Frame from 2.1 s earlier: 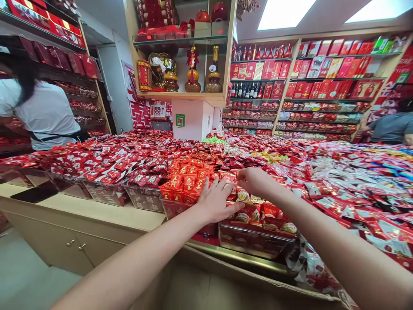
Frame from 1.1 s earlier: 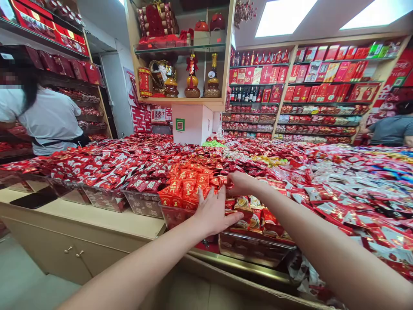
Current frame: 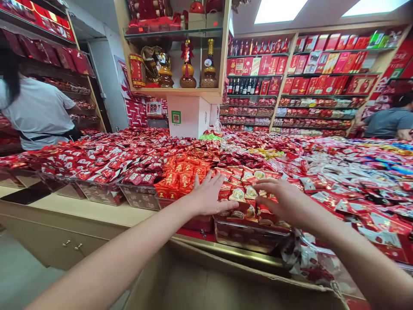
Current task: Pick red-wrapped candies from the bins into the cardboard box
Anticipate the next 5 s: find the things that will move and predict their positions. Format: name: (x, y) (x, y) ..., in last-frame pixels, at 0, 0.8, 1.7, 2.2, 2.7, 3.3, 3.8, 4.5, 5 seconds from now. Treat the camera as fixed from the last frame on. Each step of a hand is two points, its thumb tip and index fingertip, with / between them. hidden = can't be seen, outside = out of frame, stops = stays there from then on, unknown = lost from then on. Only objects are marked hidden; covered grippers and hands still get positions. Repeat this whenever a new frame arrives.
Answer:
red and white candy packet: hidden hidden outside hidden hidden (242, 248) (236, 248) (287, 159) (287, 158)
red and gold durian candy packet: hidden hidden outside outside outside (209, 230) (215, 237) (206, 224) (207, 224)
red and gold durian candy packet: hidden hidden outside hidden hidden (208, 262) (216, 271) (206, 252) (207, 253)
left hand: (240, 204)/(226, 176) (235, 199)/(226, 179) (232, 249)/(228, 253) unknown
right hand: (255, 197)/(250, 189) (246, 175)/(253, 173) (267, 255)/(264, 260) unknown

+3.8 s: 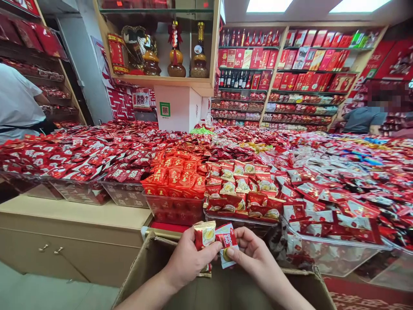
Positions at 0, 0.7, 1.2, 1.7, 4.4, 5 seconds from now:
red and white candy packet: (226, 245) (276, 153) (276, 152) hidden hidden hidden
red and gold durian candy packet: (205, 235) (196, 222) (197, 222) (197, 224) (204, 239) (209, 240)
red and gold durian candy packet: (206, 268) (197, 249) (197, 250) (196, 252) (189, 258) (191, 257)
left hand: (224, 241)/(217, 237) (209, 223)/(205, 225) (208, 225)/(204, 227) (209, 226)/(206, 227) (212, 227)/(211, 228) (212, 231)/(214, 231)
right hand: (229, 247)/(229, 243) (268, 165)/(270, 162) (266, 167)/(268, 165) (249, 175)/(247, 176) unknown

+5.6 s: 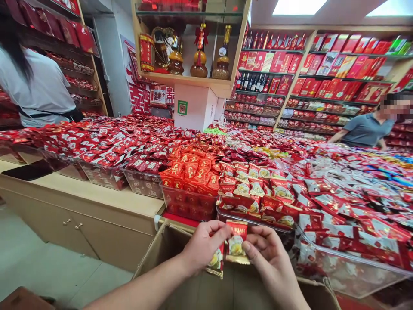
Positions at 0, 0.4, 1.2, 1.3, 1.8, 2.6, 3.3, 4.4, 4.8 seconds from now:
red and gold durian candy packet: (237, 241) (239, 241) (268, 188) (268, 187) (269, 187) stops
red and gold durian candy packet: (216, 261) (213, 275) (213, 252) (214, 251) (212, 253) (224, 226) (227, 169) stops
left hand: (235, 231)/(235, 238) (242, 244)/(234, 246) (231, 246)/(229, 248) (232, 246)/(230, 248) (223, 240)/(228, 231) (231, 228)/(221, 211) (230, 163)/(226, 161) (258, 218)/(246, 222) unknown
right hand: (245, 243)/(251, 232) (242, 256)/(246, 254) (268, 187)/(268, 192) (267, 186)/(265, 184) (270, 188)/(267, 185) (236, 239)/(237, 243) (240, 246)/(240, 256) (223, 282)/(224, 281) unknown

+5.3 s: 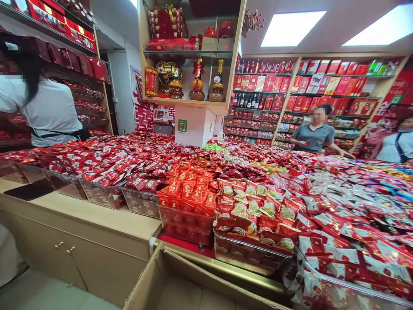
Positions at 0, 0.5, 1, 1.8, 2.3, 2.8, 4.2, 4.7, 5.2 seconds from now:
red and gold durian candy packet: hidden (221, 288) (228, 263) (250, 218) (252, 215) (250, 218) hidden hidden hidden
red and gold durian candy packet: hidden hidden hidden hidden hidden hidden (220, 215) (213, 202) (226, 235)

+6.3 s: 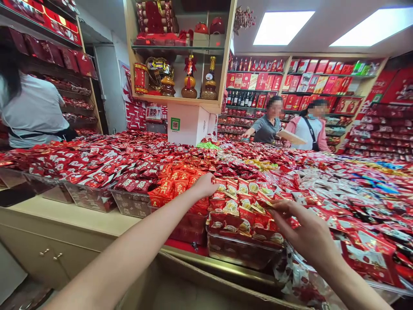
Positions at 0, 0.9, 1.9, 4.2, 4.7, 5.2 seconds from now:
red and gold durian candy packet: hidden hidden hidden (216, 303) (216, 288) (223, 277)
red and gold durian candy packet: hidden hidden hidden (202, 285) (199, 278) (204, 303)
right hand: (274, 213)/(273, 211) (272, 214)/(271, 212) (233, 191)/(230, 180) unknown

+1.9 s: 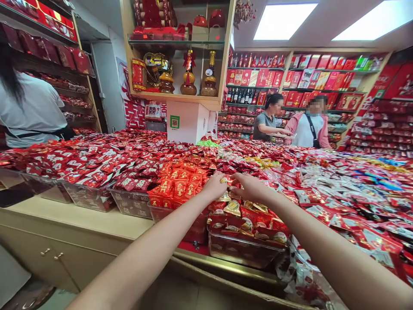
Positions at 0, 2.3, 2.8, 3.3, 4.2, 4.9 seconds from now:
red and gold durian candy packet: hidden (218, 304) (218, 289) (225, 278) (252, 244) (234, 175)
red and gold durian candy packet: hidden (204, 286) (201, 279) (206, 305) (232, 290) (224, 279)
left hand: (231, 182)/(228, 175) outside (218, 292)/(205, 297) (223, 284)/(213, 294) (231, 273)/(235, 291) (229, 269)/(229, 279)

